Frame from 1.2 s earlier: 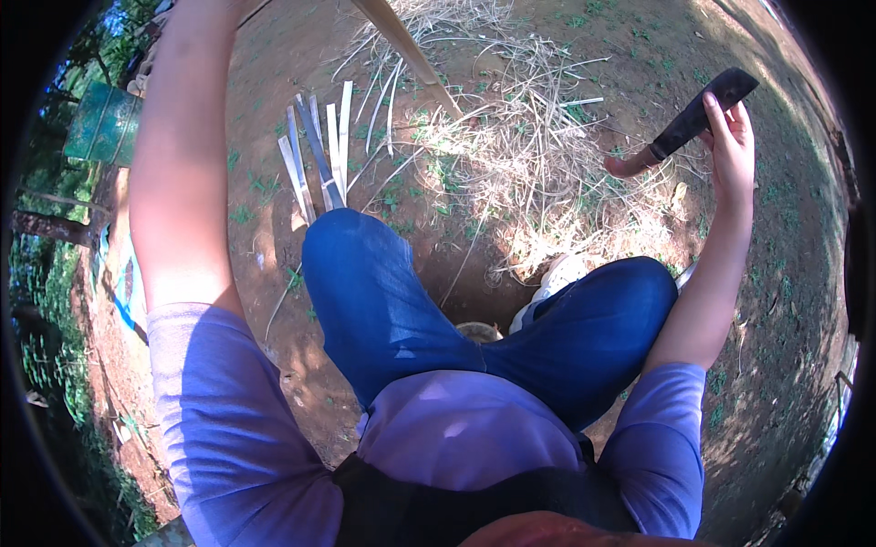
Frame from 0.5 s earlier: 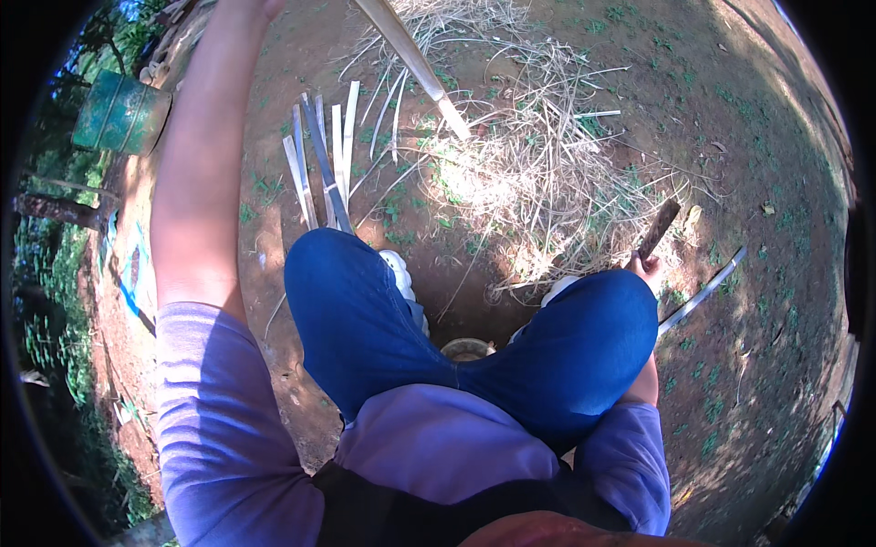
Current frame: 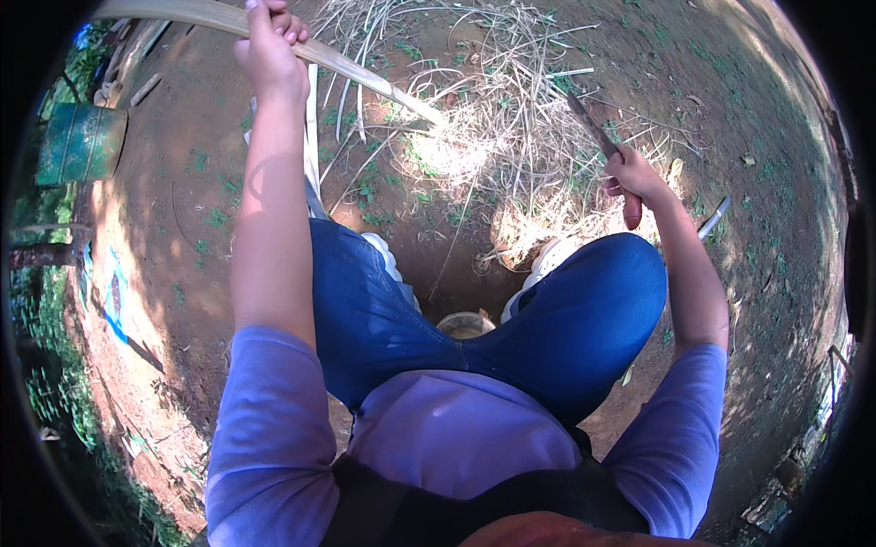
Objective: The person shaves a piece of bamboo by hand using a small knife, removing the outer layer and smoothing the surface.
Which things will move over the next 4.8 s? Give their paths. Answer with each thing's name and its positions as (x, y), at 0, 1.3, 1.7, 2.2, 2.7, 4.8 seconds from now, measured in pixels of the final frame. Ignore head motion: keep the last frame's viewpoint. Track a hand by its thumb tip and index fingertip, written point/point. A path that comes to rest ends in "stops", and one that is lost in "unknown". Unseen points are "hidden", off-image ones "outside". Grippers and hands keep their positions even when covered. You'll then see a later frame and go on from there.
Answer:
long bamboo strip: (253, 25) (295, 92) (293, 86) (280, 94) (286, 84) (310, 86)
knife with reddish handle: (608, 148) (450, 180) (429, 162) (450, 171) (440, 166) (451, 151)
left hand: outside/(285, 9) (249, 42)/(250, 70) (215, 45)/(245, 62) (225, 58)/(229, 73) (243, 49)/(246, 60) (260, 39)/(261, 55)
right hand: (608, 165)/(611, 160) (440, 192)/(442, 198) (415, 175)/(422, 172) (439, 178)/(447, 173) (429, 177)/(436, 169) (452, 142)/(464, 145)

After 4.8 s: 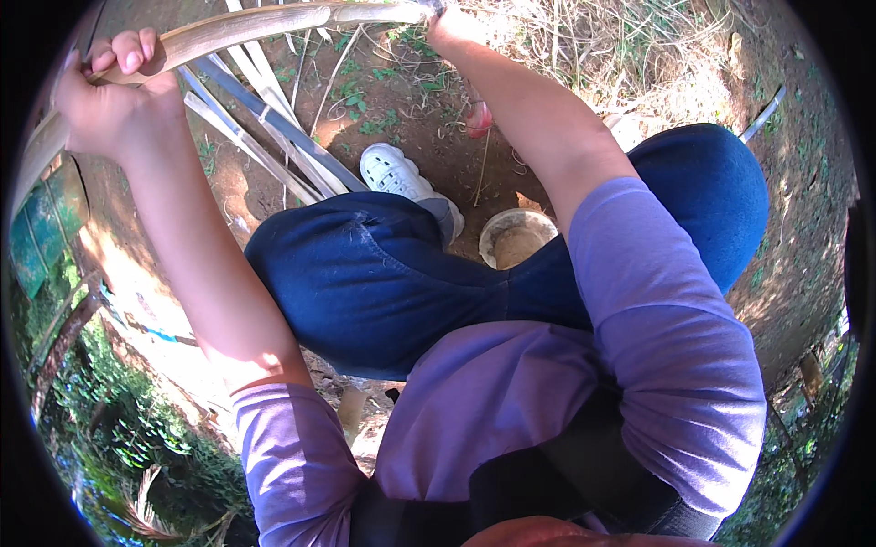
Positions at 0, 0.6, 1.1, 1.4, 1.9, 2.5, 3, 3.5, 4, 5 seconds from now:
long bamboo strip: (192, 41) (195, 23) (168, 53) (170, 57) (177, 39) (158, 63) (156, 71) (170, 49) (154, 61) (164, 40)
knife with reddish handle: (441, 19) (424, 28) (439, 22) (435, 23) (420, 29) (429, 26) (424, 33) (413, 48) (445, 41) (336, 67)
right hand: (439, 9)/(455, 8) (392, 10)/(407, 10) (424, 20)/(444, 22) (424, 30)/(439, 35) (408, 31)/(421, 35) (406, 14)/(422, 18) (412, 26)/(429, 33) (382, 33)/(404, 35) (412, 27)/(414, 33) (318, 49)/(313, 43)

